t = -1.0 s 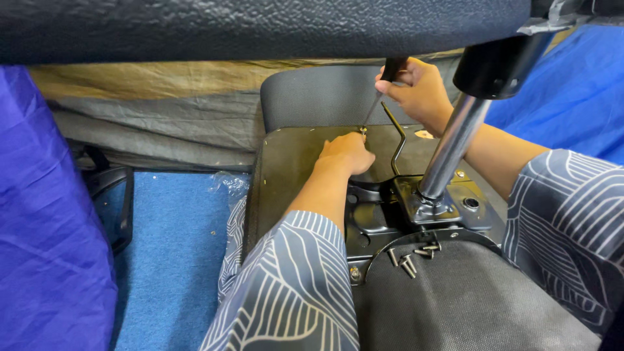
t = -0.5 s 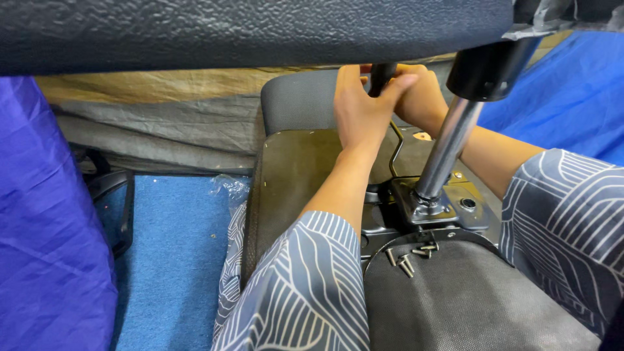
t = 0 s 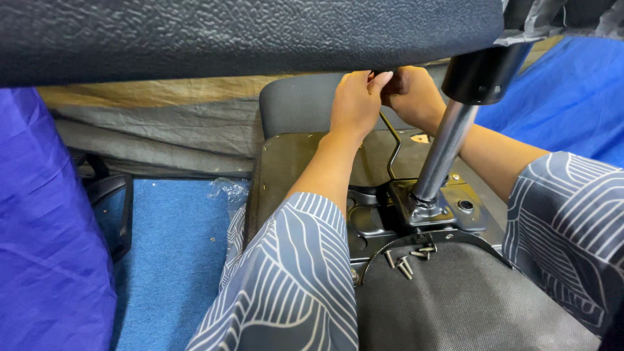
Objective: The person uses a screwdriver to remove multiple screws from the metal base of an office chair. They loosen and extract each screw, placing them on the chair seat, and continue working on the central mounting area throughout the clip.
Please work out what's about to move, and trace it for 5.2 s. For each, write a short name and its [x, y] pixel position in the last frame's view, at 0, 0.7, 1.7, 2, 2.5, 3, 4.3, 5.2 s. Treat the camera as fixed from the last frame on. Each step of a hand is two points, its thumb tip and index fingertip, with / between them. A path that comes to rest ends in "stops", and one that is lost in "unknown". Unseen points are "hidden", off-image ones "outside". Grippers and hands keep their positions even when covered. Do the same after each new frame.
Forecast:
black-handled screwdriver: [378, 82] [393, 84] [384, 82] hidden hidden hidden hidden hidden
left hand: [391, 69]/[382, 69] [399, 57]/[393, 51] [407, 68]/[394, 67] [395, 70]/[400, 64] [391, 62]/[393, 61] [401, 60]/[402, 60] [399, 54]/[398, 54] [398, 59]/[399, 63]
right hand: [373, 94]/[368, 75] [379, 101]/[375, 82] [379, 94]/[388, 81] [375, 102]/[380, 72] [381, 101]/[385, 72] [380, 105]/[389, 83] [372, 93]/[385, 72] [376, 104]/[377, 81]

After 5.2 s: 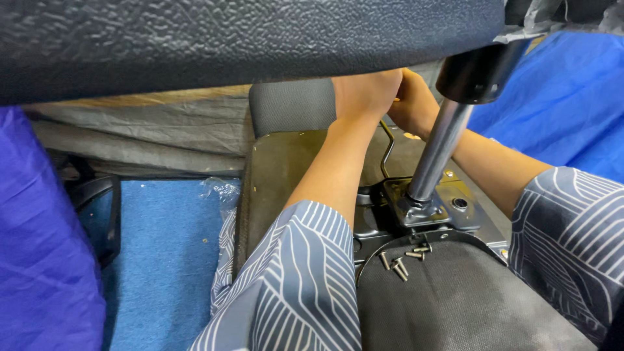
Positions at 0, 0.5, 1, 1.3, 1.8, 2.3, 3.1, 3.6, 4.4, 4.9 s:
black-handled screwdriver: hidden hidden [393, 64] [391, 63] [387, 61] [379, 67] [377, 82] [376, 91] [377, 67] [396, 78]
left hand: [391, 54]/[392, 58] [397, 52]/[393, 56] [421, 52]/[402, 46] [407, 53]/[404, 50] [415, 50]/[398, 47] [411, 64]/[390, 55] [390, 57]/[391, 53] [392, 50]/[388, 48] [401, 56]/[395, 50] [397, 62]/[396, 55]
right hand: [370, 100]/[370, 77] [381, 94]/[388, 77] [385, 91]/[390, 77] [379, 87]/[386, 66] [378, 87]/[380, 68] [374, 100]/[371, 76] [371, 96]/[374, 69] [372, 98]/[373, 81] [374, 93]/[378, 77] [379, 102]/[373, 81]

